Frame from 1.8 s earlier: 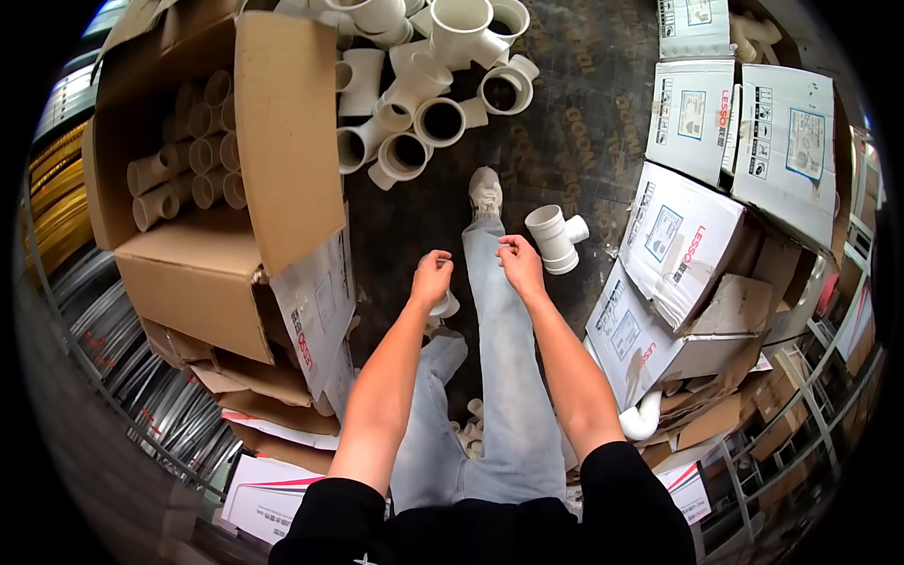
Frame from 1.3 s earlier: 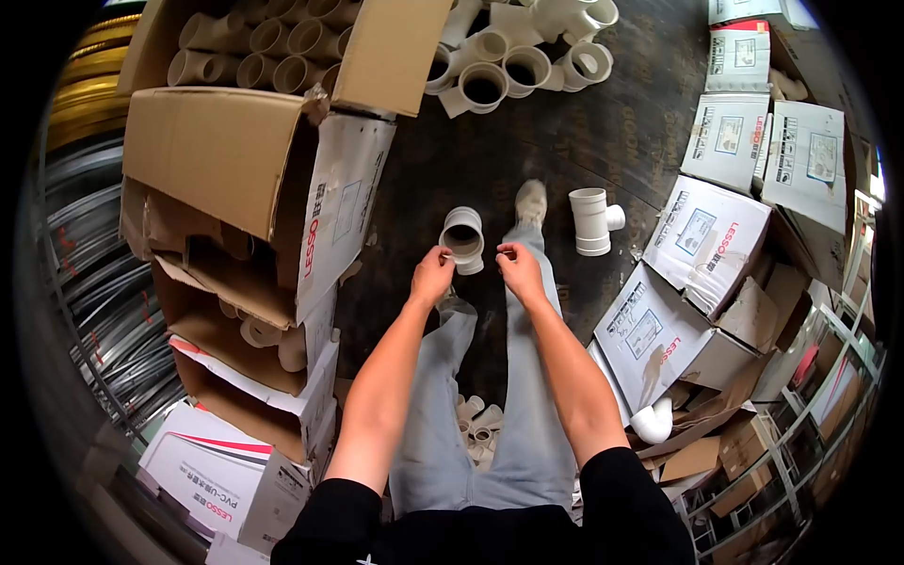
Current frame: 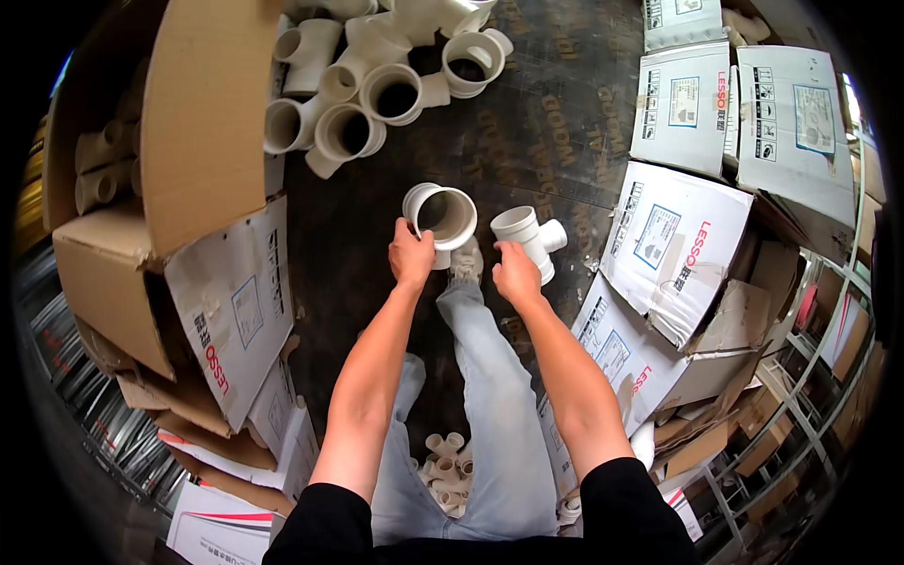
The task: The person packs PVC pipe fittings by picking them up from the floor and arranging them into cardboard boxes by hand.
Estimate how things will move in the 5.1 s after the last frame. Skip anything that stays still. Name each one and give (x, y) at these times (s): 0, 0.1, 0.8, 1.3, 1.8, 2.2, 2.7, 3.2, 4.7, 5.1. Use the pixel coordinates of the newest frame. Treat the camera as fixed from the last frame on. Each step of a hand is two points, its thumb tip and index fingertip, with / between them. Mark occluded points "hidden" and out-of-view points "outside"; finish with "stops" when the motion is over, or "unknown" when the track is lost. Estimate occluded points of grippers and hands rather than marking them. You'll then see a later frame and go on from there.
white PVC tee fitting: (439, 218) (454, 208) (456, 196) (305, 196) hidden (113, 159) (162, 147) stops
white PVC tee fitting: (527, 240) (527, 238) (520, 222) (469, 157) hidden (107, 105) (151, 92) (110, 85) (113, 106) (95, 101)
left hand: (420, 231)/(412, 230) (433, 220)/(423, 218) (435, 211)/(431, 207) (264, 255)/(263, 244) unknown
right hand: (498, 265)/(499, 245) (503, 251)/(503, 222) (513, 245)/(516, 241) (454, 256)/(479, 240) unknown

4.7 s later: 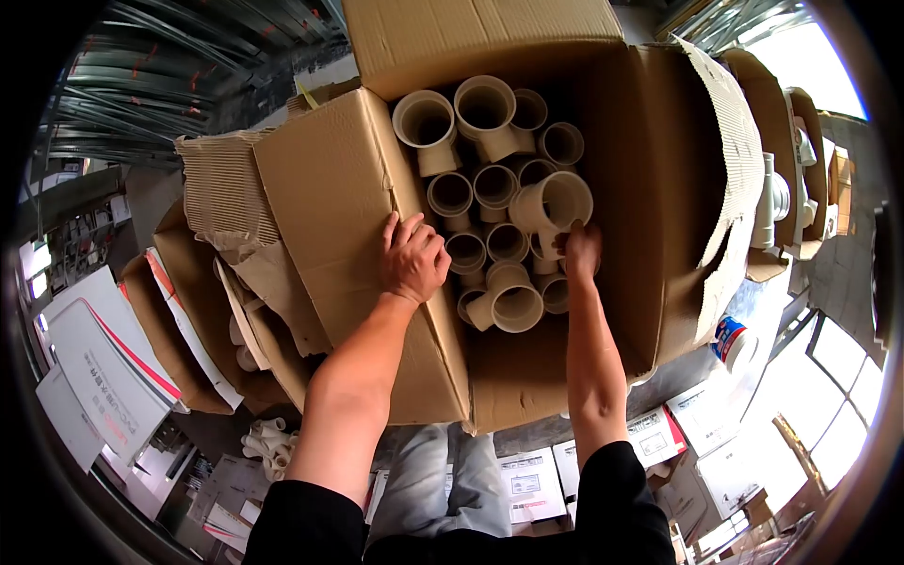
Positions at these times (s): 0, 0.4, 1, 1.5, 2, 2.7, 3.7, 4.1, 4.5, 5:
white PVC tee fitting: (507, 301) (507, 301) (507, 301) (508, 299) (481, 238) (448, 205) stops
white PVC tee fitting: (552, 206) (557, 118) (536, 107) stops
left hand: (441, 247)/(439, 245) (440, 250)/(438, 248) (440, 250)/(439, 246) (440, 249)/(439, 247) (440, 250)/(440, 247) (440, 251)/(438, 249) (517, 310)/(519, 294) (581, 424)/(597, 421) (558, 422)/(567, 420) (535, 402)/(528, 396)
right hand: (575, 221)/(571, 225) (567, 140)/(564, 140) (555, 196)/(555, 196) (516, 317)/(511, 319) (509, 249)/(510, 253) (468, 194)/(474, 200) (554, 393)/(557, 384) (559, 435)/(560, 431) (538, 439)/(539, 434) (544, 422)/(538, 420)

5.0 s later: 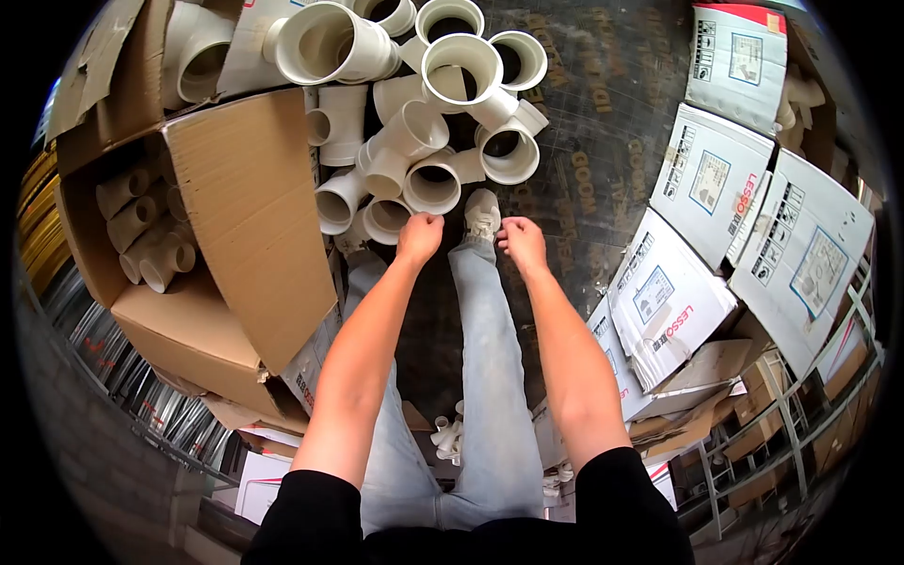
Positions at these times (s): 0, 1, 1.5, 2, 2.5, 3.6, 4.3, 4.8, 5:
white PVC tee fitting: (435, 185) (463, 238) (161, 293) (150, 295) (178, 275) (174, 248) (152, 224) (156, 223) (149, 231)
white PVC tee fitting: (510, 150) (545, 250) (238, 252) (136, 247) (228, 192) (194, 193) stops
left hand: (438, 220)/(432, 222) (444, 266)/(453, 277) (171, 341)/(197, 345) (161, 320)/(175, 320) (189, 292)/(199, 295) (150, 313)/(154, 321) stops
right hand: (505, 220)/(501, 224) (541, 283)/(529, 301) (323, 346)/(337, 374) (159, 262)/(170, 283) (249, 211)/(250, 224) (187, 255)/(194, 254) (158, 221)/(165, 223) (163, 221)/(171, 222) (156, 231)/(168, 233)

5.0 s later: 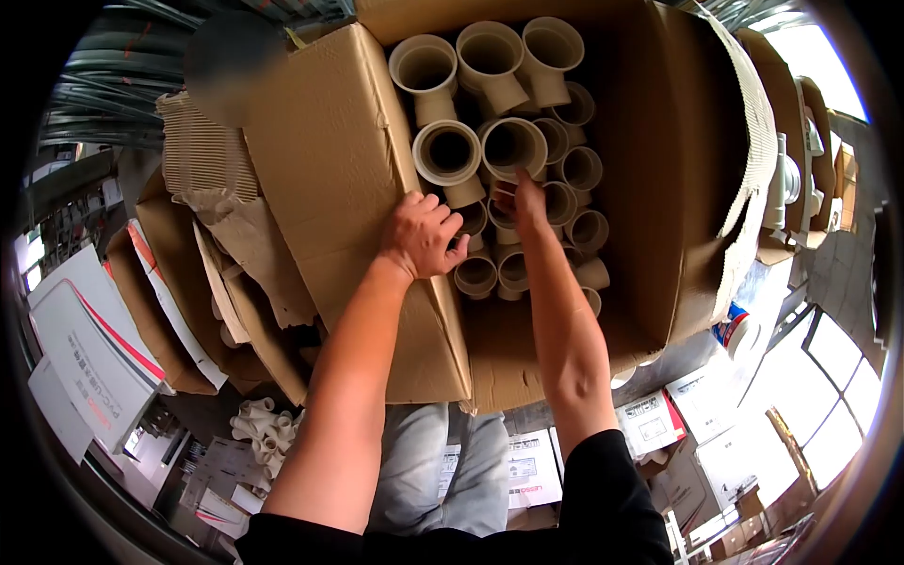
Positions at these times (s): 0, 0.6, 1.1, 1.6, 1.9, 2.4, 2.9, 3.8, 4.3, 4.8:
white PVC tee fitting: (589, 278) (574, 295) (571, 291) (573, 284) (576, 257) (602, 140) (598, 127) stops
left hand: (463, 237)/(449, 229) (460, 235)/(443, 230) (459, 236)/(442, 231) (459, 238)/(444, 229) (458, 239)/(442, 231) (454, 242)/(442, 231) (455, 241)/(443, 230) (574, 338)/(578, 332) (586, 402)/(586, 396) (528, 385)/(524, 380)
right hand: (515, 169)/(502, 177) (557, 308)/(569, 307) (582, 288)/(580, 280) (595, 283)/(590, 270) (603, 267)/(604, 254) (618, 160)/(613, 159) (604, 162)/(595, 162) (557, 343)/(549, 334) (576, 400)/(571, 393) (580, 400)/(574, 397)

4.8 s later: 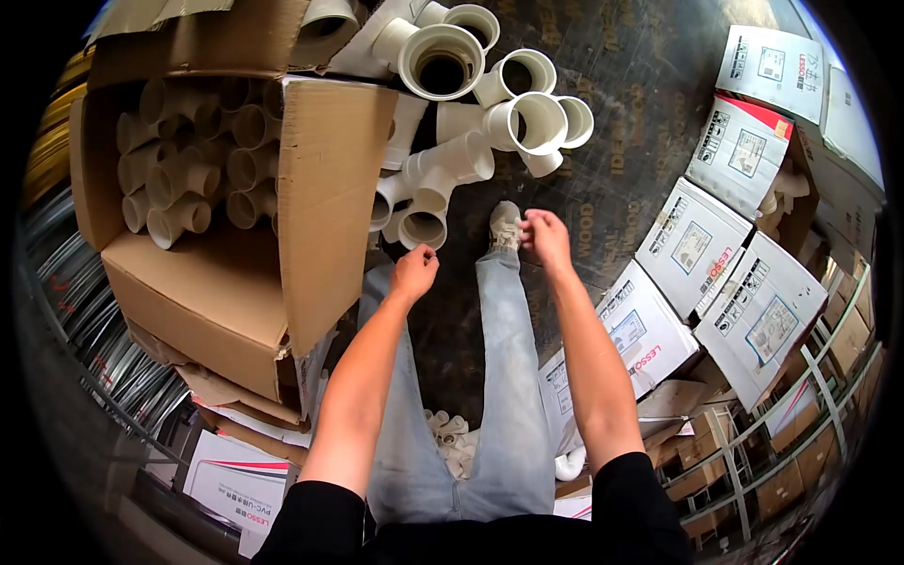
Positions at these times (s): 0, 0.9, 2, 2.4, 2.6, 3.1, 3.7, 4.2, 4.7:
white PVC tee fitting: (451, 164) (455, 174) (227, 243) (189, 254) (189, 263) (189, 261) (184, 266) (180, 268) (198, 257)
white PVC tee fitting: (528, 129) (542, 168) (295, 232) (184, 204) (198, 178) (196, 155) (192, 127) (182, 128) (182, 129)
left hand: (434, 258)/(431, 256) (441, 203)/(444, 209) (188, 321)/(195, 303) (175, 290)/(179, 287) (179, 280)/(180, 278) (191, 278)/(190, 281) (190, 281)/(189, 282) stops
right hand: (531, 212)/(524, 214) (555, 206)/(540, 215) (383, 406)/(355, 371) (203, 239)/(215, 261) (211, 195)/(219, 210) (203, 166)/(211, 177) (198, 131)/(205, 145) (186, 144)/(199, 155) (236, 226)/(245, 239)

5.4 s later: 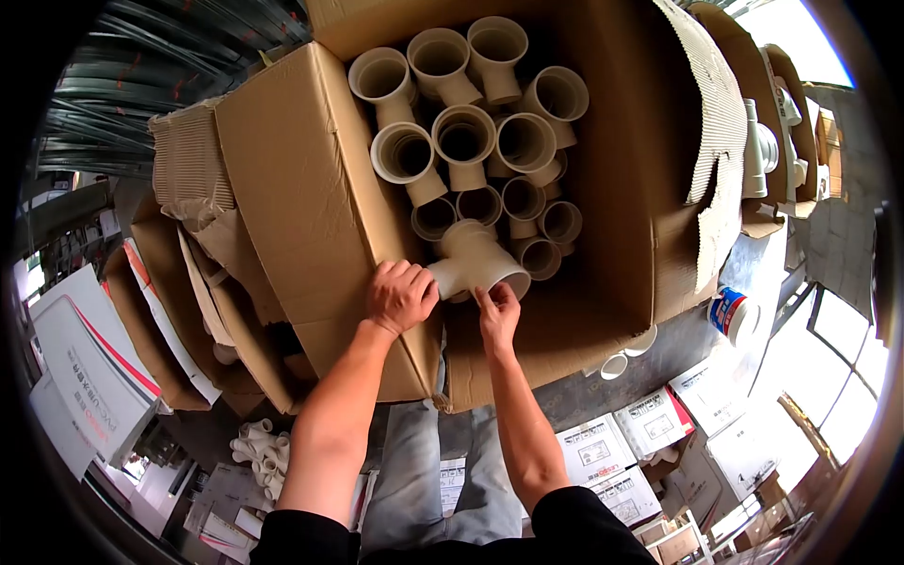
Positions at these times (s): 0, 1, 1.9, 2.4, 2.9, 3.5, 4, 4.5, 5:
white PVC tee fitting: (465, 140) (465, 140) (465, 140) (465, 140) (465, 140) (479, 168) (471, 145) (472, 147) (475, 155)
white PVC tee fitting: (479, 264) (487, 281) stops
right hand: (479, 285)/(481, 287) (568, 117)/(574, 118) (556, 110)/(556, 114) (551, 115)/(554, 127) (539, 152)/(538, 152) (490, 205)/(492, 200) (484, 161)/(496, 158) (484, 163)/(494, 159) (509, 230)/(527, 230)

